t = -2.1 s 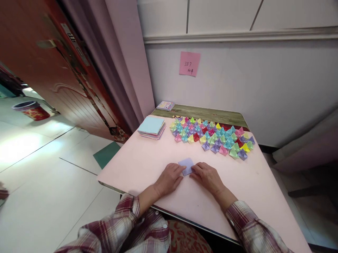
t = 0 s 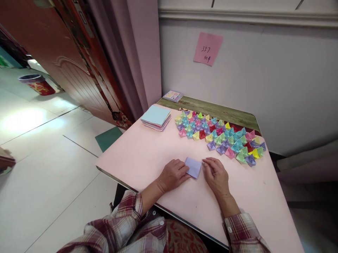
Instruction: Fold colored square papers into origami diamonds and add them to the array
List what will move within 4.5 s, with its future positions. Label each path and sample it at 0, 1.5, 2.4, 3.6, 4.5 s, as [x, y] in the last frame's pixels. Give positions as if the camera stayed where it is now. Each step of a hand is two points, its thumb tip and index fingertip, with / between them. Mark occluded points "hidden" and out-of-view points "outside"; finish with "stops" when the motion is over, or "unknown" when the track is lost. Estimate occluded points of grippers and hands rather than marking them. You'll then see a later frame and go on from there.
left hand: [190, 176]/[189, 172] [189, 175]/[190, 172] [183, 167]/[180, 169] [180, 170]/[188, 169] [186, 172]/[188, 170]
right hand: [207, 164]/[203, 160] [201, 173]/[195, 165] [196, 167]/[196, 170] [195, 174]/[194, 172] [195, 168]/[194, 170]

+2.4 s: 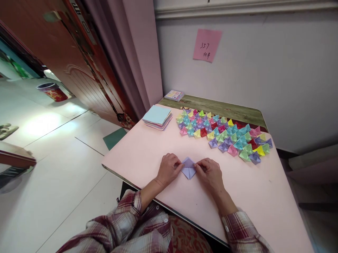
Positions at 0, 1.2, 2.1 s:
left hand: [183, 164]/[180, 167] [180, 168]/[187, 167] [186, 170]/[188, 168]
right hand: [195, 165]/[196, 167] [195, 172]/[194, 170] [195, 166]/[194, 168]

